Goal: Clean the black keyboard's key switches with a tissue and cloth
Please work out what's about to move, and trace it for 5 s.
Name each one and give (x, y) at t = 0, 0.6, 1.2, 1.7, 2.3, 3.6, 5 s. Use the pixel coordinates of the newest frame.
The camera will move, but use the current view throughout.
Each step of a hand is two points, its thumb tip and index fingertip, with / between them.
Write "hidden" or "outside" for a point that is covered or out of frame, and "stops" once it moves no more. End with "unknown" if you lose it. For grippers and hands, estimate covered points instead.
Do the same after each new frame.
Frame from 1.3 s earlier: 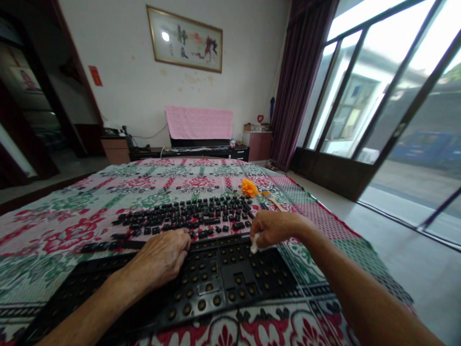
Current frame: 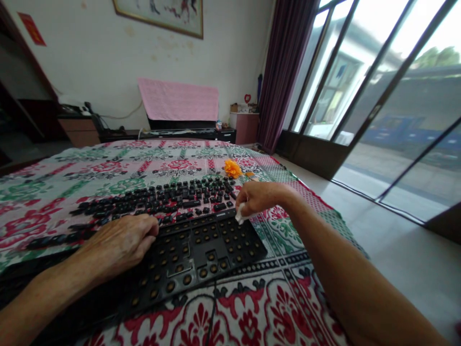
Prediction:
crumpled white tissue: (240, 215) (239, 214) (236, 214) (227, 232) (234, 233) (230, 232) (204, 237)
right hand: (244, 216)/(241, 217) (243, 214)/(238, 216) (240, 216)/(238, 215) (234, 232)/(228, 233) (241, 236)/(235, 233) (238, 231)/(232, 233) (215, 237)/(211, 239)

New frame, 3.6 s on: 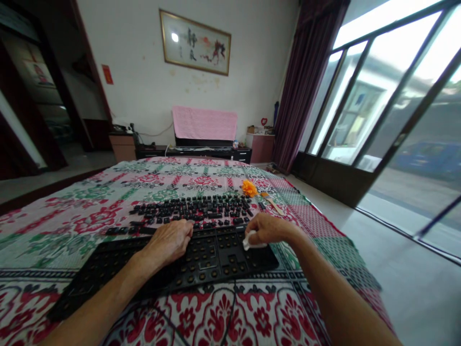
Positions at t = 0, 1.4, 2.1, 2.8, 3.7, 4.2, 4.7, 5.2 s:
crumpled white tissue: (248, 241) (227, 242) (215, 231) (213, 241) (256, 247) (264, 245) (269, 251) (271, 253)
left hand: (188, 237)/(189, 239) (188, 236)/(189, 240) (207, 240)/(209, 241) (216, 238)/(214, 240) (253, 242)/(251, 243) (259, 240)/(261, 245) (265, 248)/(264, 254) (269, 249)/(268, 255)
right hand: (254, 241)/(249, 243) (236, 243)/(232, 246) (213, 227)/(212, 230) (249, 226)/(244, 226) (258, 229)/(252, 227) stops

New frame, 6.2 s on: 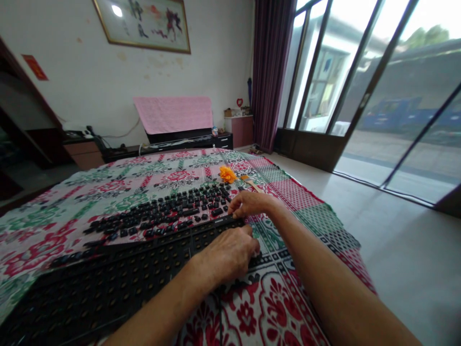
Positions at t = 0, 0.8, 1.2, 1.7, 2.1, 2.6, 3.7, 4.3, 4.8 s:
crumpled white tissue: (256, 254) (242, 259) (241, 258) (233, 259) (220, 270) (213, 266) (200, 268) (214, 256) (214, 266)
left hand: (252, 255)/(255, 259) (238, 257)/(237, 266) (235, 254)/(241, 259) (229, 254)/(232, 260) (215, 266)/(223, 273) (208, 261)/(213, 266) (194, 268)/(200, 269) (209, 257)/(216, 261) (209, 262)/(213, 268)
right hand: (237, 217)/(230, 218) (237, 218)/(230, 217) (237, 218)/(230, 218) (237, 218)/(231, 218) (237, 218)/(230, 217) (237, 217)/(230, 217) (212, 227)/(200, 224) stops

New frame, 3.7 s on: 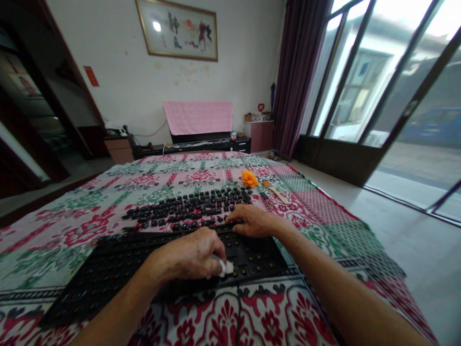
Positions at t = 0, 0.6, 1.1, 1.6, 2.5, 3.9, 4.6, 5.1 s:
crumpled white tissue: (226, 267) (241, 257) (241, 267) (242, 278) (244, 268) (219, 253) (209, 260) (209, 249)
left hand: (221, 265)/(226, 268) (237, 257)/(242, 263) (237, 263)/(240, 269) (240, 276)/(236, 286) (244, 268)/(240, 276) (216, 255)/(220, 256) (203, 258)/(209, 262) (202, 248)/(207, 251)

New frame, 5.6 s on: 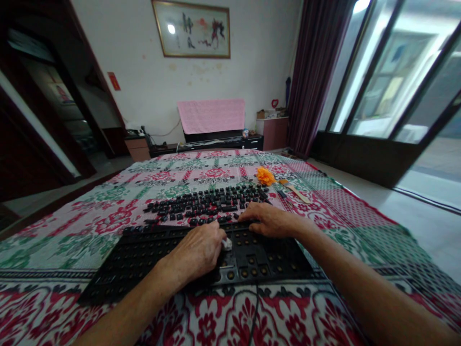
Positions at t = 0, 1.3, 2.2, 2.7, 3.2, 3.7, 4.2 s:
crumpled white tissue: (227, 244) (231, 254) (233, 269) (235, 273) (228, 268) (193, 251) (208, 249)
left hand: (221, 241)/(223, 247) (226, 254)/(230, 254) (226, 269)/(234, 269) (227, 271)/(234, 271) (221, 269)/(227, 272) (189, 252)/(195, 252) (203, 251)/(209, 252)
right hand: (254, 227)/(239, 223) (255, 227)/(239, 223) (254, 227)/(239, 222) (255, 227)/(239, 222) (254, 227)/(238, 222) (257, 227)/(240, 222) (218, 228)/(212, 226)

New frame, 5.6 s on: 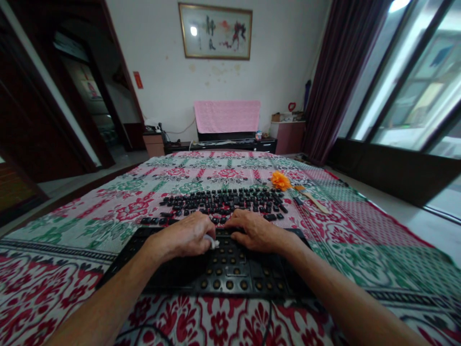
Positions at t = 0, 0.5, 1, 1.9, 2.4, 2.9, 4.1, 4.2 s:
crumpled white tissue: (212, 242) (209, 241) (201, 243) (203, 239) (181, 242) (190, 242) (199, 251) (203, 250)
left hand: (209, 243)/(215, 245) (205, 241)/(212, 243) (197, 242)/(202, 244) (203, 241)/(208, 242) (178, 241)/(186, 241) (188, 242)/(193, 242) (195, 252)/(201, 253) (199, 252)/(207, 252)

